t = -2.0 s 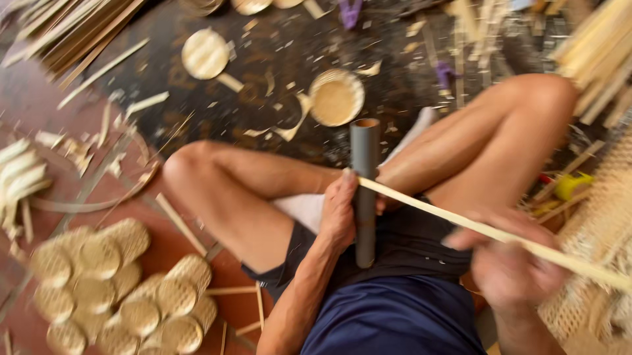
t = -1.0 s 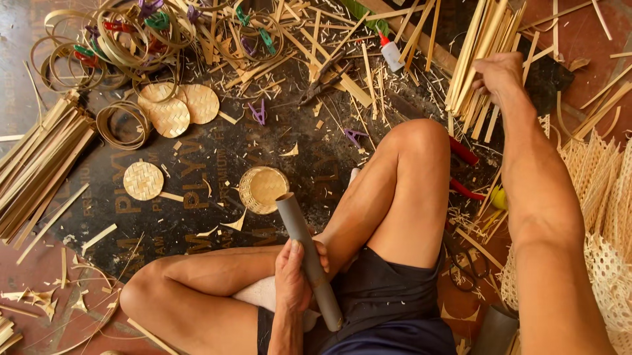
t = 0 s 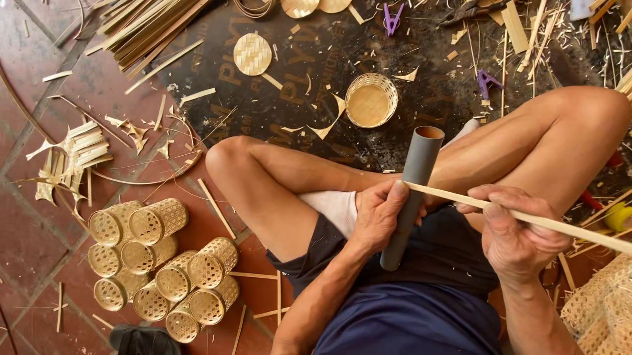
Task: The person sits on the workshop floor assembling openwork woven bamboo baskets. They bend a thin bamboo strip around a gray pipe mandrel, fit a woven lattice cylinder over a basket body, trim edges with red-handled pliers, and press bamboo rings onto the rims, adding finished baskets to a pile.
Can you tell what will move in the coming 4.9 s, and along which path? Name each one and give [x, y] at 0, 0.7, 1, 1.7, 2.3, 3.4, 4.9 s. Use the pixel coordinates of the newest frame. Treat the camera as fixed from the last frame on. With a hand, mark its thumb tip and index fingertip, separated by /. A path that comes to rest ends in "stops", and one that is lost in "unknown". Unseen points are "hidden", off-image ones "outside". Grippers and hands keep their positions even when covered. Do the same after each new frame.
gray pipe mandrel: [411, 197] [378, 197] [370, 199] [378, 196] [375, 194] [401, 219] [396, 235]
thin bamboo strip: [518, 215] [478, 248] [509, 235] [482, 228] [464, 262] [403, 217] [386, 239]
left hand: [400, 181]/[421, 194] [361, 186]/[392, 186] [353, 182]/[386, 183] [360, 185]/[390, 181] [351, 181]/[390, 187] [373, 205]/[413, 219] [385, 216]/[407, 219]
right hand: [492, 206]/[496, 198] [501, 261]/[489, 233] [498, 231]/[481, 218] [505, 237]/[500, 225] [520, 286]/[490, 264] [474, 173]/[457, 197] [387, 226]/[389, 205]

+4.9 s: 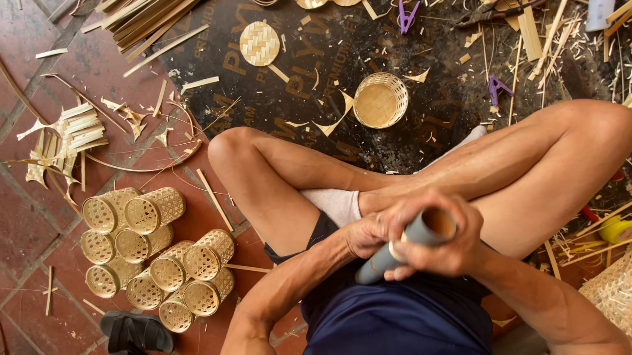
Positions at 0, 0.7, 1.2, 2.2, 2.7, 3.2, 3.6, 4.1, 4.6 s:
gray pipe mandrel: [405, 248] [218, 109] [242, 127] stops
thin bamboo strip: [395, 252] [435, 113] [427, 89] [431, 163] [455, 184] [413, 138] [369, 128] [362, 122] [351, 124]
red-handled pliers: [592, 209] [592, 209] [592, 209] [592, 209] [606, 177] [552, 249] [498, 232] [503, 212] [483, 217]
left hand: [394, 228]/[416, 232] [239, 116]/[225, 104] [364, 155]/[367, 130] [404, 195]/[406, 186] [450, 185]/[456, 183] [478, 197]/[481, 189] [434, 184]/[435, 176] [422, 172]/[419, 163] [415, 172]/[410, 163]
right hand: [399, 242]/[403, 221] [433, 117]/[431, 96] [427, 111]/[426, 92] [519, 252]/[551, 241] [546, 193]/[562, 176] [529, 258]/[555, 211] [510, 250]/[503, 194] [498, 223]/[517, 154] [499, 229]/[490, 180]

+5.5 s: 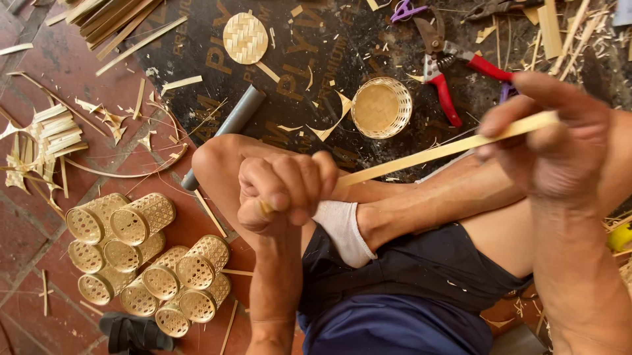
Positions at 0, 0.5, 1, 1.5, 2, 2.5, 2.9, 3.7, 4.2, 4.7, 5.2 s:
thin bamboo strip: [405, 162] [383, 92] [378, 79] [375, 78] [375, 79] [370, 78] [365, 75] [364, 75] [364, 78] [356, 84] [359, 88]
openwork woven bamboo basket: [381, 107] [381, 107] [383, 105] [378, 103] [378, 104] [374, 102] [370, 98] [369, 98] [368, 102] [363, 109] [367, 112]
left hand: [267, 201]/[280, 206] [378, 160]/[380, 151] [375, 148]/[382, 137] [376, 134]/[376, 131] [370, 133]/[375, 129] [381, 133]/[381, 128] [382, 126]/[386, 117] [379, 121]/[380, 120] [373, 137]/[380, 125] [361, 147]/[366, 137] [364, 148]/[356, 146]
right hand: [544, 134]/[520, 93] [423, 159]/[413, 149] [415, 146]/[414, 138] [410, 144]/[407, 137] [407, 143]/[404, 135] [411, 138]/[404, 131] [415, 123]/[406, 117] [410, 123]/[401, 118] [407, 126]/[398, 117] [389, 141]/[387, 130] [389, 148]/[384, 140]

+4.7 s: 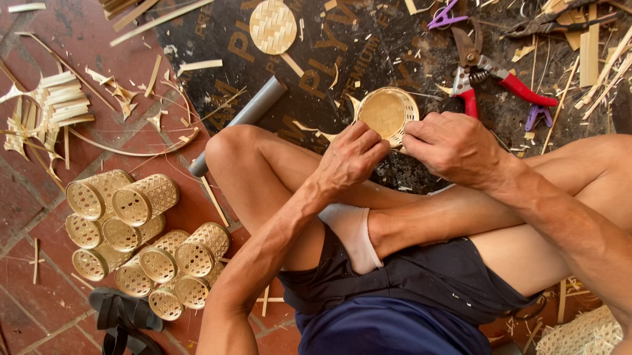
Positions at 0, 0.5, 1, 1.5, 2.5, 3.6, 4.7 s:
openwork woven bamboo basket: [387, 116] [391, 120] [391, 119] [391, 117] [400, 120] [401, 115] [398, 120]
left hand: [379, 154]/[387, 146] [383, 156]/[376, 154] [383, 155]/[373, 155] [388, 155]/[379, 153] [389, 157]/[402, 145] stops
right hand: [410, 153]/[410, 141] [408, 159]/[405, 151] [398, 153]/[404, 152] [395, 142]/[402, 141] [404, 113]/[415, 96] [420, 112]/[441, 108] [386, 109]/[411, 90]

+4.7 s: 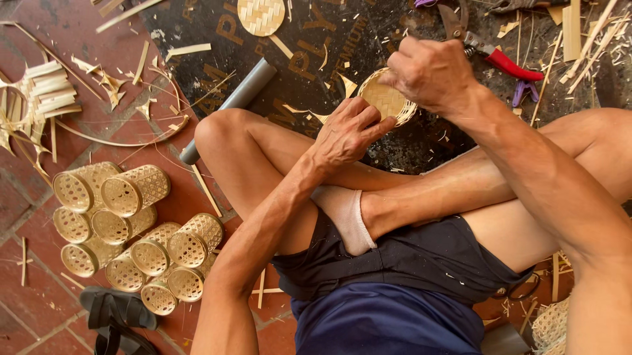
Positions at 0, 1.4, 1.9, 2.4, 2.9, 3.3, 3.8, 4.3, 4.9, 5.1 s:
openwork woven bamboo basket: [388, 98] [358, 217] [361, 214] [360, 170] [377, 202] [401, 226] [405, 239] [401, 253] [395, 254] [395, 253]
left hand: [376, 132]/[395, 120] [350, 264]/[353, 246] [357, 264]/[361, 247] [345, 193]/[356, 170] [372, 234]/[352, 185] [412, 247]/[387, 198] [419, 291]/[388, 213] [418, 298]/[405, 237] [410, 270]/[396, 235] [411, 272]/[395, 235]
right hand: [376, 87]/[400, 66] [380, 249]/[391, 248] [391, 251]/[383, 240] [394, 176]/[384, 164] [377, 239]/[369, 225] [384, 257]/[393, 250] [381, 259]/[387, 258] [392, 283]/[392, 276] [395, 274]/[387, 255] [392, 277]/[388, 256]

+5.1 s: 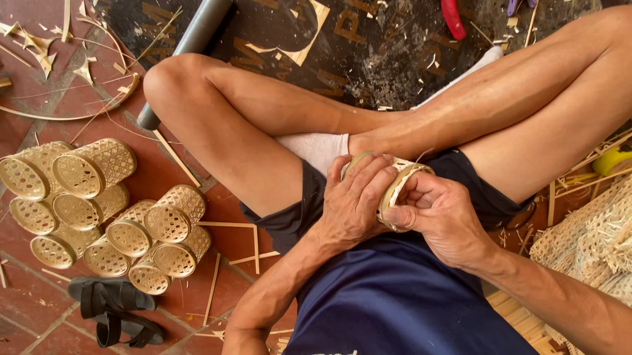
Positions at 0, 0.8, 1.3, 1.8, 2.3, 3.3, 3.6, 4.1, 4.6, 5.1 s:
openwork woven bamboo basket: [392, 189] [390, 197] [381, 192] [374, 198] [380, 198] [377, 208] [377, 211] [371, 226] [374, 225] [375, 222]
left hand: [411, 207]/[391, 167] [401, 246]/[382, 177] [402, 207]/[380, 189] [399, 226]/[380, 181] [363, 199]/[363, 157] [349, 188]/[356, 161] [357, 205]/[361, 183] [370, 255]/[363, 235] [373, 255]/[361, 240] [354, 262]/[345, 238]
right hand: [391, 214]/[384, 195] [382, 226]/[379, 217] [380, 222]/[376, 212] [372, 217]/[370, 222] [374, 174]/[379, 160] [380, 171]/[390, 172] [387, 188]/[389, 182] [398, 252]/[395, 224] [405, 254]/[404, 229] [414, 246]/[417, 227]

